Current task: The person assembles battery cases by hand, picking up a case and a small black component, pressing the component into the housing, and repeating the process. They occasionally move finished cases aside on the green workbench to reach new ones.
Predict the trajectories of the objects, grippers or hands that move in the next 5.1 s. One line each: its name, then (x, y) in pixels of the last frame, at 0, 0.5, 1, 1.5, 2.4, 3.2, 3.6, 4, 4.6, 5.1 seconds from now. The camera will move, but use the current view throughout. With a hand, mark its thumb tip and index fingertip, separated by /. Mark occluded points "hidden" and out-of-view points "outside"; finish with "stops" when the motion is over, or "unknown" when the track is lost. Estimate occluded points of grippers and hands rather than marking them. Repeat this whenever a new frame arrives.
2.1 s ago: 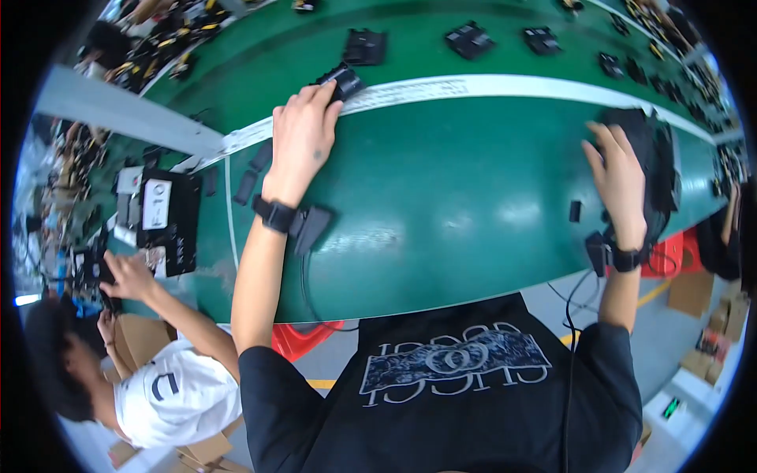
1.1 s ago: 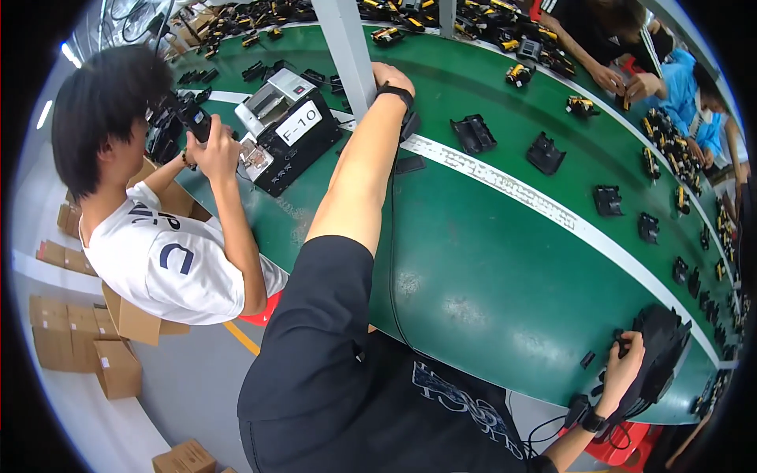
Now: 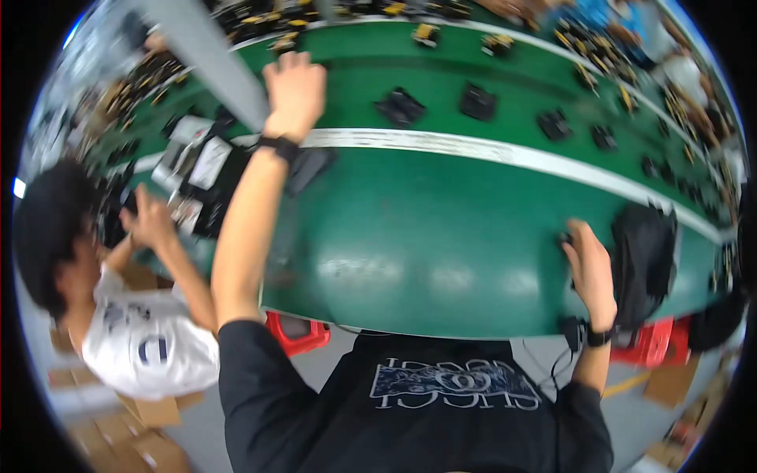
black battery case: hidden (493, 195) (496, 193) (517, 197) (492, 274) (466, 119) stops
small black plastic clip: (564, 240) (540, 240) (540, 231) (542, 210) hidden hidden hidden hidden hidden hidden
left hand: (312, 86)/(311, 80) (484, 230)/(489, 210) (481, 220)/(488, 193) (497, 214)/(521, 191) (485, 277)/(484, 259) (391, 97)/(380, 83) (395, 103)/(389, 94) (402, 117)/(396, 104) (372, 119)/(370, 103) (283, 197)/(273, 173)
right hand: (567, 247)/(571, 239) (548, 242)/(551, 238) (545, 232)/(552, 229) (548, 214)/(557, 210) (522, 269)/(529, 257) (598, 264)/(602, 252) (596, 259)/(601, 246) (568, 286)/(586, 270) (582, 284)/(595, 296) (580, 295)/(591, 306)

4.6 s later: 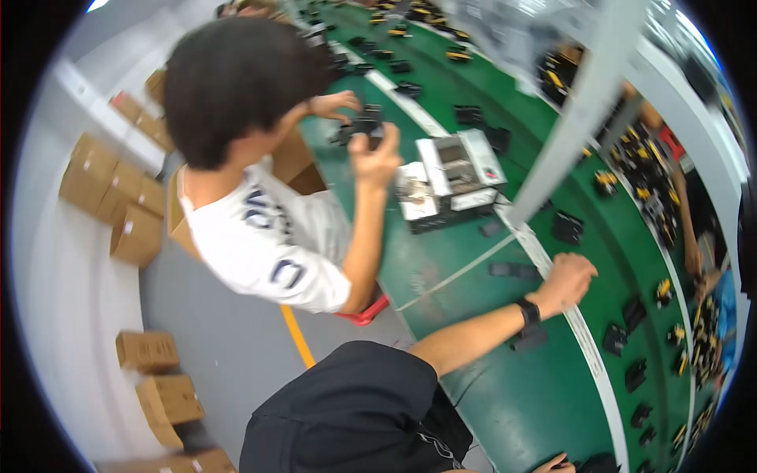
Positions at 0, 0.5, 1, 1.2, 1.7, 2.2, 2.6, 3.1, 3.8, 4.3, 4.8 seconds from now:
left hand: (583, 282)/(591, 273) (558, 345)/(566, 337) unknown
right hand: (565, 450)/(562, 462) (557, 454)/(554, 465) (576, 463)/(572, 471) (577, 467)/outside (604, 464)/(626, 465) (542, 369)/(560, 354) (582, 355)/(590, 350) (614, 382)/(616, 373) (596, 394)/(599, 387) (594, 400)/(595, 394) (609, 392)/(607, 391)

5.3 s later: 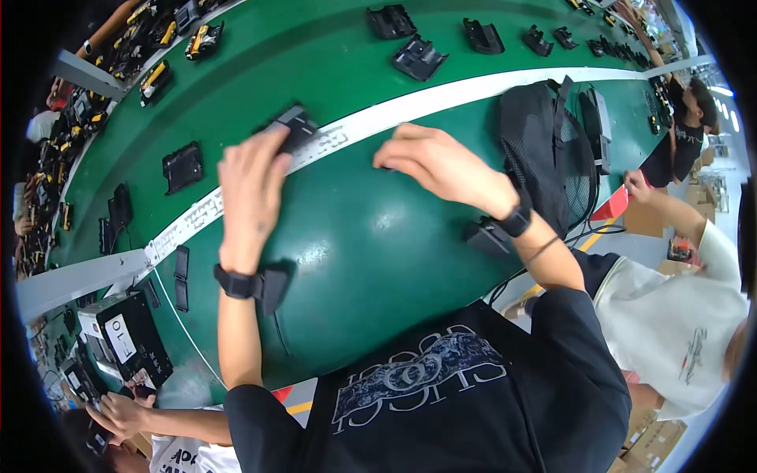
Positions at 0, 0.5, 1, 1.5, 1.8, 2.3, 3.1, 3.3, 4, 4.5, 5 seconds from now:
black battery case: (291, 129) (346, 182) (350, 185) (355, 173) (368, 172) (359, 176) (382, 109) (357, 84) (384, 71) stops
black battery case: (183, 167) (183, 167) (183, 167) (183, 167) (183, 167) (183, 167) (183, 167) (183, 167) (257, 113) (328, 181) (350, 195)
small black plastic clip: (386, 166) (416, 175) (356, 192) hidden hidden hidden hidden hidden hidden hidden hidden
black mesh bag: (548, 151) (548, 151) (548, 151) (548, 151) (548, 151) (548, 151) (537, 141) (543, 135) (565, 124) (559, 135) (559, 135)
left hand: (283, 161)/(277, 133) (340, 213)/(334, 172) (344, 216)/(346, 180) (351, 200)/(360, 169) (356, 200)/(365, 166) (355, 205)/(364, 173) (335, 133)/(337, 105) (306, 93)/(308, 68) (267, 127)/(263, 109) (333, 206)/(329, 168) (358, 221)/(352, 180)
right hand: (393, 165)/(381, 157) (419, 172)/(416, 161) (362, 189)/(364, 181) (378, 172)/(382, 161) (382, 172)/(387, 163) (374, 179)/(380, 169) (511, 139)/(534, 122) (534, 154)/(547, 146) (526, 138)/(533, 123) (527, 149)/(527, 139) (439, 183)/(442, 178)

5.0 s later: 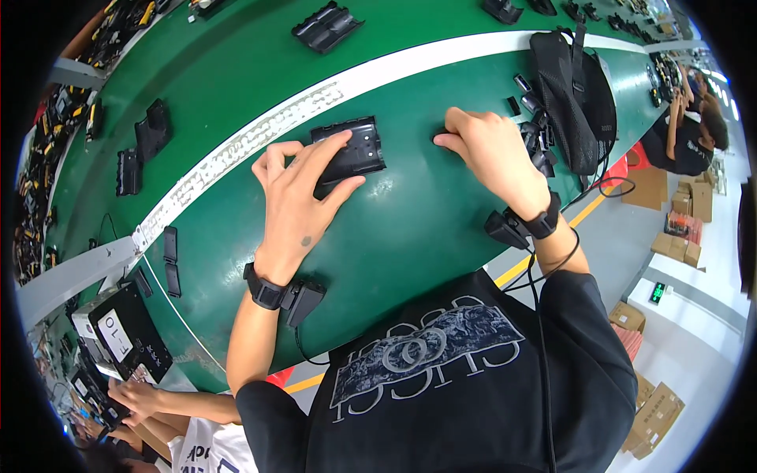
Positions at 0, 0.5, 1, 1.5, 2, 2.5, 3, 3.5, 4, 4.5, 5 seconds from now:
black battery case: (348, 150) (354, 150) (378, 136) (249, 30) stops
black battery case: (153, 128) (153, 128) (153, 128) (167, 95) (177, 93) (194, 120) (264, 114) (366, 161) (376, 159) (292, 65) (313, 63)
black battery case: (128, 171) (128, 171) (128, 171) (128, 171) (128, 171) (128, 171) (128, 171) (128, 171) (128, 171) (128, 171) (196, 95)
small black plastic clip: (438, 138) (368, 150) hidden hidden hidden hidden hidden hidden hidden hidden hidden
small black plastic clip: hidden hidden hidden (507, 112) (435, 135) (434, 137) (432, 140) (370, 160) hidden hidden hidden
left hand: (357, 182)/(348, 135) (362, 183)/(358, 144) (350, 152)/(343, 119) (175, 98)/(165, 85) (189, 101)/(180, 87) (204, 122)/(196, 99) (266, 151)/(252, 114) (350, 191)/(359, 148) (351, 183)/(363, 146) (274, 90)/(270, 63) (212, 112)/(198, 107)
right hand: (447, 136)/(451, 131) (374, 146)/(378, 138) (417, 126)/(413, 109) (504, 120)/(510, 108) (446, 140)/(433, 128) (438, 140)/(436, 124) (442, 137)/(451, 132) (376, 157)/(384, 149) (379, 144)/(379, 135) (494, 115)/(503, 107) (486, 134)/(499, 134)

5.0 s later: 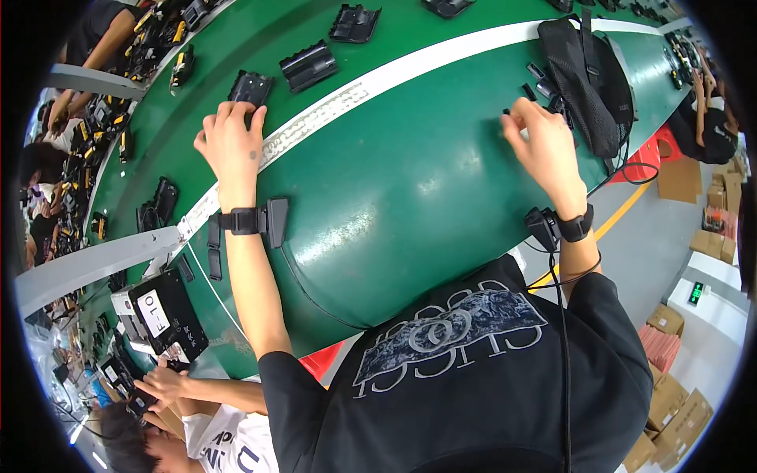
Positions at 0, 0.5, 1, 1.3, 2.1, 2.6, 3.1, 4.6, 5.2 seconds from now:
black battery case: (250, 93) (397, 133) (389, 126) (377, 142) (357, 155) (399, 141) (394, 144) (322, 56) (322, 56)
black battery case: (164, 199) (164, 199) (164, 199) (164, 199) (164, 199) (164, 199) (164, 199) (228, 123) (361, 136)
small black plastic clip: (506, 114) (434, 50) (428, 39) (420, 41) (448, 141) (409, 144) hidden hidden hidden
small black plastic clip: hidden hidden hidden hidden hidden hidden hidden (524, 86) (422, 118)
left hand: (258, 111)/(245, 107) (378, 171)/(379, 136) (370, 168)/(371, 131) (370, 171)/(372, 135) (378, 177)/(372, 143) (398, 171)/(396, 137) (395, 168)/(396, 133) (234, 138)/(222, 121) (363, 165)/(349, 129)
right hand: (507, 124)/(518, 124) (453, 100)/(456, 84) (419, 43)/(438, 34) (417, 41)/(433, 35) (458, 139)/(459, 131) (417, 143)/(417, 135) (417, 136)/(413, 128) (520, 91)/(530, 86) (414, 128)/(413, 116)

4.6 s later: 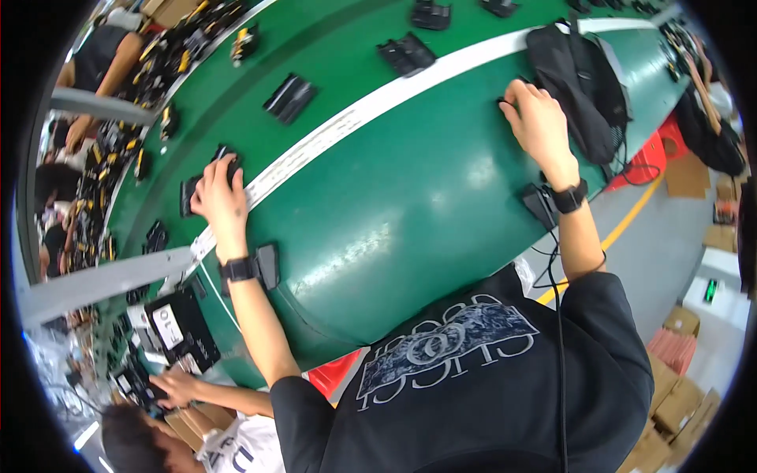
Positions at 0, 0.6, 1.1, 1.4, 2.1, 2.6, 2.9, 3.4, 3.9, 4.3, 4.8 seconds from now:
black battery case: (226, 166) (327, 181) (319, 197) (314, 203) (324, 202) (250, 140) stops
black battery case: (190, 196) (190, 196) (190, 196) (190, 196) (190, 196) (190, 196) (216, 170) (314, 172) (347, 193) (346, 192) (340, 191)
small black plastic clip: (502, 102) (399, 149) (348, 176) (355, 184) hidden hidden hidden hidden hidden hidden hidden
small black plastic clip: hidden hidden hidden hidden hidden hidden hidden (500, 92) (477, 101) (434, 124) (384, 158)
left hand: (237, 174)/(225, 159) (350, 196)/(333, 164) (356, 202)/(338, 171) (358, 203)/(342, 174) (355, 197)/(344, 171) (243, 147)/(230, 133) (216, 176)/(207, 176) (320, 160)/(310, 154) (370, 200)/(358, 177) (375, 204)/(359, 178) (369, 200)/(361, 169)
right hand: (499, 107)/(508, 101) (392, 159)/(389, 148) (354, 181)/(352, 173) (363, 175)/(362, 169) (362, 165)/(360, 158) (487, 90)/(489, 74) (505, 80)/(507, 68) (500, 95)/(502, 82) (471, 108)/(481, 92) (443, 119)/(447, 109) (394, 164)/(393, 156)

